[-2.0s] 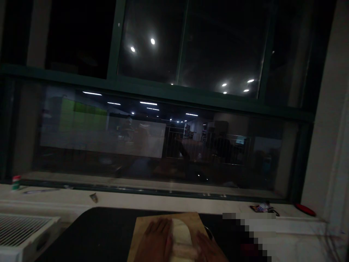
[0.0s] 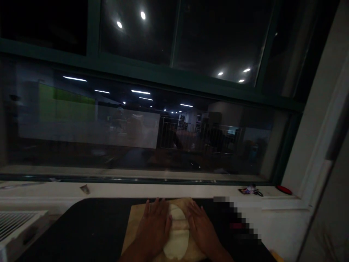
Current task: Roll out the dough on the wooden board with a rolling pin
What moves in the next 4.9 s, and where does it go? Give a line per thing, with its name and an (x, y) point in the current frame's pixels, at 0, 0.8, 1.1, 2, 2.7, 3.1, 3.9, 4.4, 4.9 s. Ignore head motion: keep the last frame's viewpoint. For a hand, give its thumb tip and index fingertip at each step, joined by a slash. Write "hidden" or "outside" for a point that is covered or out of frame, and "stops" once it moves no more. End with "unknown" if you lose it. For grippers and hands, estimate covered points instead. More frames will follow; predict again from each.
wooden rolling pin: (179, 226) (179, 241) (179, 222) (176, 244) (176, 216) (179, 232) (178, 227) (178, 224) (174, 246)
left hand: (173, 217)/(171, 204) (168, 245)/(174, 222) (173, 209)/(173, 200) (166, 241)/(173, 219) (170, 207)/(167, 199) (173, 218)/(174, 205) (173, 212)/(173, 203) (172, 211)/(172, 202) (166, 231)/(171, 214)
right hand: (189, 216)/(185, 207) (190, 250)/(187, 233) (187, 207)/(185, 202) unknown

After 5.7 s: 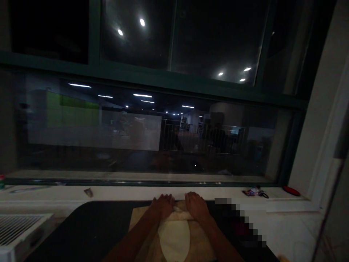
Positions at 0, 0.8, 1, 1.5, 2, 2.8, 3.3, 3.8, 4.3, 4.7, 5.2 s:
wooden rolling pin: (179, 216) (177, 245) (173, 232) (166, 212) (171, 221) (168, 210) (169, 211) (173, 230) (172, 220) (167, 214) (173, 225)
left hand: (173, 204)/(173, 198) (168, 258)/(169, 232) (161, 240)/(161, 222) (154, 208)/(154, 204) (159, 219)/(161, 209) (156, 212)/(159, 202) (156, 209)/(158, 202) (159, 235)/(162, 215) (162, 218)/(165, 212) (157, 215)/(158, 205) (160, 217)/(161, 205)
right hand: (187, 195)/(186, 198) (191, 237)/(187, 233) (189, 215)/(187, 216) (174, 200)/(175, 197) (183, 210)/(181, 203) (178, 196)/(176, 195) (179, 199)/(176, 199) (191, 242)/(185, 224) (182, 206)/(179, 199) (174, 192)/(172, 189) (186, 225)/(183, 212)

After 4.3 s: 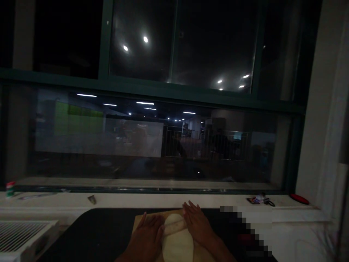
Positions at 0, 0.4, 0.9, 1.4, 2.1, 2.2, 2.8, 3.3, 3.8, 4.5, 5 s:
wooden rolling pin: (174, 228) (169, 222) (176, 233) (174, 231) (168, 221) (169, 222) (174, 244) (168, 222) (171, 226) (172, 232) (166, 216)
left hand: (165, 225)/(168, 219) (160, 223)/(160, 212) (163, 224)/(164, 212) (164, 228)/(167, 220) (160, 220)/(159, 211) (160, 220)/(161, 212) (160, 251)/(163, 231) (160, 223)/(161, 213) (161, 221)/(162, 212) (162, 229)/(165, 221) (155, 207)/(156, 210)
right hand: (184, 213)/(182, 207) (176, 199)/(174, 196) (189, 234)/(186, 220) (185, 225)/(184, 212) unknown

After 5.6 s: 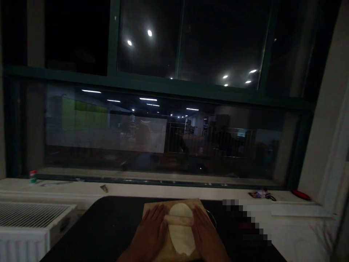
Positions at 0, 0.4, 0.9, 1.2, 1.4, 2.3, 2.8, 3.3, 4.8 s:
wooden rolling pin: (179, 221) (181, 228) (178, 234) (174, 241) (171, 247) (181, 215) (180, 222) (181, 234) (182, 212)
flat oval of dough: (182, 229) (182, 229) (182, 229) (182, 229) (182, 229) (183, 223) (182, 221) (183, 225) (185, 230)
left hand: (168, 221)/(168, 208) (165, 221)/(168, 208) (168, 213)/(170, 205) (163, 224)/(167, 213) (159, 236)/(164, 219) (170, 197)/(172, 197) (169, 210)/(170, 203) (166, 231)/(170, 214) (176, 199)/(177, 199)
right hand: (191, 223)/(192, 210) (195, 216)/(193, 205) (190, 224)/(190, 214) (187, 241)/(190, 226) (185, 254)/(185, 237) (191, 195)/(190, 197) (193, 215)/(192, 207) (198, 228)/(196, 222) (192, 195)/(191, 198)

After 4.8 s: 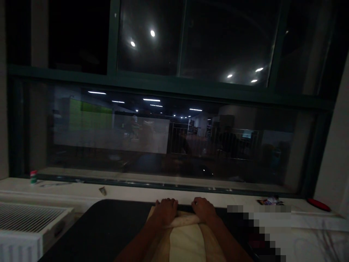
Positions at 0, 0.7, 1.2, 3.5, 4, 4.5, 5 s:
wooden rolling pin: (183, 221) (191, 240) (189, 255) (188, 260) (193, 229) (191, 223) (193, 248)
flat oval of dough: (187, 242) (188, 250) stops
wooden cutting board: (177, 238) (179, 247) stops
left hand: (177, 206)/(178, 205) (180, 223)/(182, 214) (178, 249)/(181, 227) outside/(187, 244) (188, 216)/(188, 209) (184, 210)/(184, 205) (193, 254)/(194, 231)
right hand: (194, 202)/(194, 205) (203, 239)/(200, 226) outside/(199, 249) outside/(196, 255) (202, 209)/(202, 214) (198, 204)/(198, 208) (211, 255)/(208, 236)

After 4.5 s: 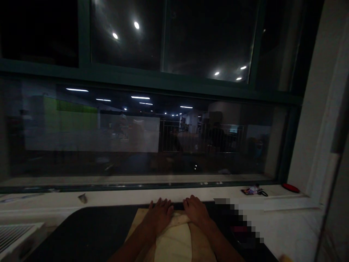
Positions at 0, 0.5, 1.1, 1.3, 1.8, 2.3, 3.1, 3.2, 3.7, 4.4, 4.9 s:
wooden rolling pin: (179, 221) (178, 246) outside (179, 260) (184, 224) (183, 232) (178, 236) (177, 232) (173, 213) (176, 232) (176, 254)
flat oval of dough: (174, 239) (174, 239) (174, 239) (174, 239) (174, 239) (174, 239) (174, 239) (174, 239) (175, 235) (175, 249) (173, 254)
wooden cutting board: (166, 238) (166, 238) (166, 238) (166, 238) (166, 238) (166, 238) (166, 238) (166, 238) (170, 234) (167, 248) (165, 253)
left hand: (171, 209)/(172, 203) (178, 253)/(180, 228) outside outside/(179, 243) (179, 213)/(179, 206) (179, 220)/(180, 209) (164, 231)/(165, 218) (165, 223)/(165, 213) (164, 194)/(161, 205) (164, 225)/(167, 213) (156, 253)/(164, 232)
right hand: (186, 201)/(185, 204) (196, 250)/(194, 232) outside (195, 261)/(194, 240) (191, 197)/(193, 204) (194, 212)/(192, 210) (196, 220)/(195, 224) (194, 214)/(194, 220) (183, 191)/(186, 199) (194, 231)/(192, 219) (199, 248)/(194, 238)

